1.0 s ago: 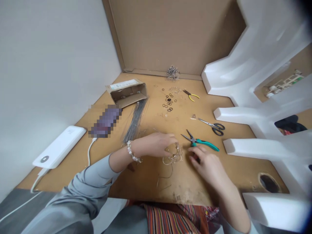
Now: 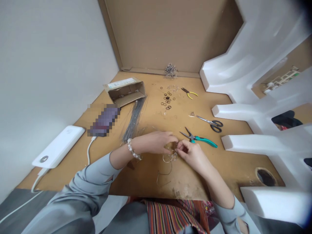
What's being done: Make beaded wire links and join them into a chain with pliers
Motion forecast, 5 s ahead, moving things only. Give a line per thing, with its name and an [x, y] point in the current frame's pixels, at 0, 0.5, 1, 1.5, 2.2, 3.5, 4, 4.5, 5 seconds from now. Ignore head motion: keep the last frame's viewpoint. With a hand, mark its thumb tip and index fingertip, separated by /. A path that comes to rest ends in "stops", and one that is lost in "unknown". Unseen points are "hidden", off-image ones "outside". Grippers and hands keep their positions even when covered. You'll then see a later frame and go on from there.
beaded wire chain: [171, 152] [172, 144] [175, 146] [189, 114] [190, 98] [197, 106] [193, 108] [194, 105] [191, 107]
left hand: [172, 153]/[177, 146] [167, 148]/[175, 136] [168, 144]/[180, 146] [180, 120]/[182, 115] [191, 103]/[183, 97] [190, 113]/[191, 114] [189, 107]/[185, 103] [189, 105]/[186, 102] [184, 103]/[185, 100]
right hand: [179, 149]/[179, 151] [180, 140]/[178, 135] [184, 135]/[181, 129] [205, 103]/[203, 101] [196, 103]/[196, 103] [208, 100]/[203, 98] [193, 124]/[199, 86] [195, 114]/[197, 90] [193, 122]/[207, 80]

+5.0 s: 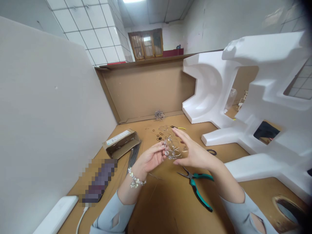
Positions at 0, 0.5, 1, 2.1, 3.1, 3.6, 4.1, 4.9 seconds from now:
beaded wire chain: [172, 148] [172, 149] [167, 144] [176, 146] [178, 154] [176, 153] [171, 149] [173, 149]
left hand: [165, 147]/[166, 143] [166, 147]/[168, 144] [163, 145]/[161, 142] [179, 152]/[178, 151] [185, 159]/[180, 157] [185, 159]/[177, 156] [169, 151]/[167, 147] [170, 151]/[169, 148]
right hand: [176, 163]/[173, 128] [174, 156]/[169, 145] [184, 136]/[175, 127] [167, 146]/[170, 137] [180, 137]/[180, 146] [180, 137]/[178, 136] [189, 132]/[181, 130] [178, 136]/[173, 133]

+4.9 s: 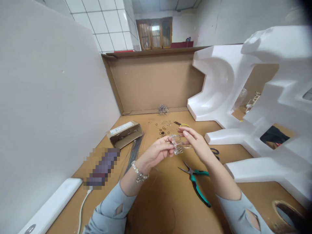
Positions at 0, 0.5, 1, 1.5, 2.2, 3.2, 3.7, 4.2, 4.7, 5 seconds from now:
beaded wire chain: [177, 144] [174, 148] [178, 147] [179, 147] [180, 150] [181, 149] [181, 150] [179, 152] [157, 136] [151, 140]
left hand: [175, 147]/[173, 143] [177, 151]/[174, 148] [180, 155]/[181, 151] [180, 157]/[182, 149] [174, 150]/[180, 144] [174, 147]/[176, 143] [178, 158]/[183, 143] [176, 154]/[183, 149] [158, 135]/[161, 132] [151, 140]/[155, 137]
right hand: [184, 131]/[178, 128] [175, 136]/[171, 144] [181, 135]/[177, 141] [184, 133]/[180, 139] unknown

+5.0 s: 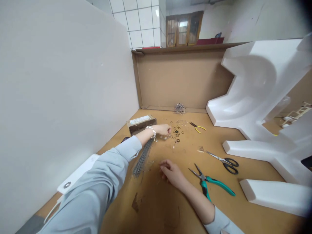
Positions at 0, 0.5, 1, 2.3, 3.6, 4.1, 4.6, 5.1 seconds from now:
straight silver wire: hidden hidden hidden hidden hidden hidden [179, 168] [182, 162]
left hand: [166, 136]/[169, 135] [164, 133]/[168, 131] [162, 131]/[168, 126] unknown
right hand: [160, 168]/[160, 165] [162, 166]/[161, 165] [161, 167]/[161, 164] [163, 167]/[161, 164] [195, 167]/[198, 167] [202, 172]/[200, 170] [176, 173]/[179, 170] [177, 171]/[180, 170]

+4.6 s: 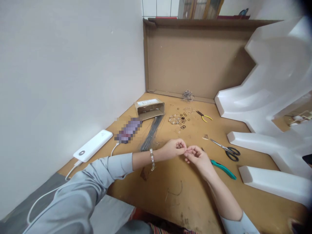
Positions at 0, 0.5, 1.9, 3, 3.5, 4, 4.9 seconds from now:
straight silver wire: [187, 150] [190, 145] [179, 133] [193, 131] [190, 125] [196, 115] [202, 135]
left hand: [187, 151]/[186, 151] [163, 133]/[162, 132] [179, 135]/[178, 134] [191, 147]/[191, 150] [193, 142]/[191, 143] [195, 143]/[192, 143] [198, 148]/[195, 151]
right hand: [185, 154]/[186, 152] [186, 152]/[187, 152] [185, 154]/[182, 154] [185, 156]/[183, 157] [188, 156]/[184, 156] [188, 155]/[185, 154] [210, 179]/[214, 162]

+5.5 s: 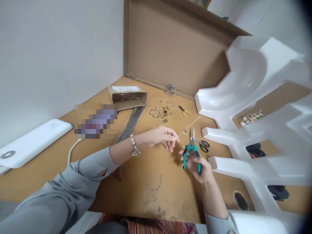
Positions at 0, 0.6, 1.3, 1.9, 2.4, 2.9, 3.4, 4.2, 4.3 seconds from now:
teal-handled pliers: [192, 150] [182, 149] [181, 150] [181, 150] [181, 150] [179, 151] [179, 152] [173, 157] [173, 157]
straight silver wire: [185, 130] [178, 141] [175, 144] [175, 144] [174, 145] [172, 147] [177, 143] [185, 136] [186, 138]
left hand: [178, 140]/[178, 142] [176, 145]/[176, 148] [176, 147]/[176, 150] [175, 147]/[176, 150] [175, 148]/[175, 150] [171, 148]/[170, 150] [166, 148]/[165, 150] [177, 142]/[175, 145] [177, 144]/[175, 146]
right hand: [194, 157]/[184, 147] [183, 160]/[176, 152] [183, 161]/[176, 153] [183, 161]/[177, 154] [181, 159]/[176, 155] [177, 158]/[175, 155] [178, 159]/[176, 158] [174, 164]/[173, 163] [173, 164]/[173, 163]

